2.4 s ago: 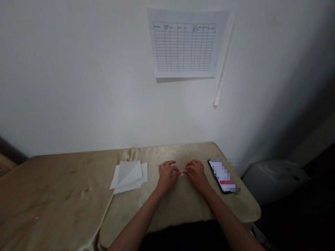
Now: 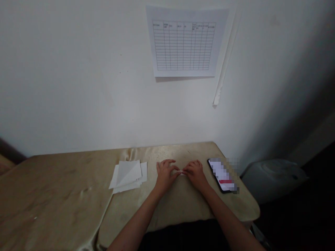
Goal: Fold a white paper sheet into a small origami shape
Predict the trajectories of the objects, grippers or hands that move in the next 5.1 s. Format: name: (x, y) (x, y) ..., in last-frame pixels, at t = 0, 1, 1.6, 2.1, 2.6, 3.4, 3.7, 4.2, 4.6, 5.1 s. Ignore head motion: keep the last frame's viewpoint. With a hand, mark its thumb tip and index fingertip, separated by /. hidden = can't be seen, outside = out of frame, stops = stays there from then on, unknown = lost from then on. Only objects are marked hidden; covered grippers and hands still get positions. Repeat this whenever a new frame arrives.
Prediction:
left hand: (179, 173)/(179, 171) (176, 170)/(177, 171) (175, 169)/(176, 171) (177, 170)/(178, 170) (179, 172)/(180, 173) (176, 171)/(178, 172) (173, 170)/(176, 172) (179, 172)/(180, 172) stops

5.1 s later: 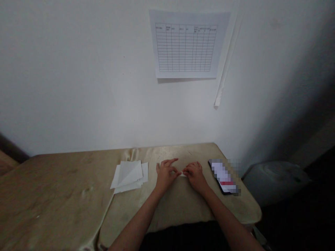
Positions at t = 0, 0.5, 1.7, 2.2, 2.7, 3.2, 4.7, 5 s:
right hand: (185, 172)/(183, 174) (186, 171)/(184, 173) (184, 171)/(182, 168) (183, 173)/(183, 172) (183, 171)/(183, 171) (185, 170)/(184, 169) (183, 172)/(184, 167) (184, 173)/(185, 170)

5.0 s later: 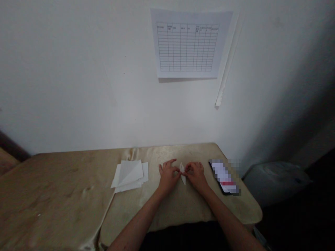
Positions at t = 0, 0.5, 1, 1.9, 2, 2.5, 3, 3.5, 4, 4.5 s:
left hand: (179, 173)/(181, 173) (179, 173)/(180, 167) (183, 176)/(181, 173) (182, 185)/(180, 173) (182, 186)/(180, 173) (182, 180)/(180, 174) (182, 179)/(183, 171) (184, 179)/(182, 168) (184, 179)/(182, 165) (183, 178)/(178, 163)
right hand: (184, 173)/(186, 170) (184, 173)/(181, 172) (184, 174)/(182, 171) (185, 181)/(182, 171) (185, 182)/(182, 171) (184, 177)/(182, 175) stops

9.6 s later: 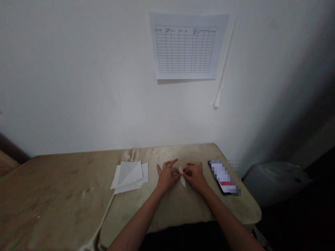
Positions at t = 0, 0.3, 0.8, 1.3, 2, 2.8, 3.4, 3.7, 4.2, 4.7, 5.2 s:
small folded white origami paper: (183, 177) (183, 177) (182, 177) (183, 178) (182, 178) (182, 177) (182, 178) (182, 178) (183, 177) (181, 174) (184, 170)
left hand: (180, 175)/(180, 175) (180, 175)/(180, 176) (180, 175)/(180, 171) (181, 176)/(181, 175) (181, 176)/(181, 168) (180, 176)/(180, 175) (181, 176)/(181, 170) (180, 176)/(180, 168) (180, 176)/(182, 169) (177, 173)/(177, 172) (177, 171)/(179, 166)
right hand: (184, 173)/(183, 176) (183, 174)/(184, 176) (185, 173)/(183, 173) (185, 173)/(183, 174) (184, 175)/(181, 169) (184, 174)/(184, 175) (184, 174)/(182, 170) (184, 175)/(181, 169) (185, 174)/(185, 173) (184, 174)/(184, 173) (188, 171)/(186, 172)

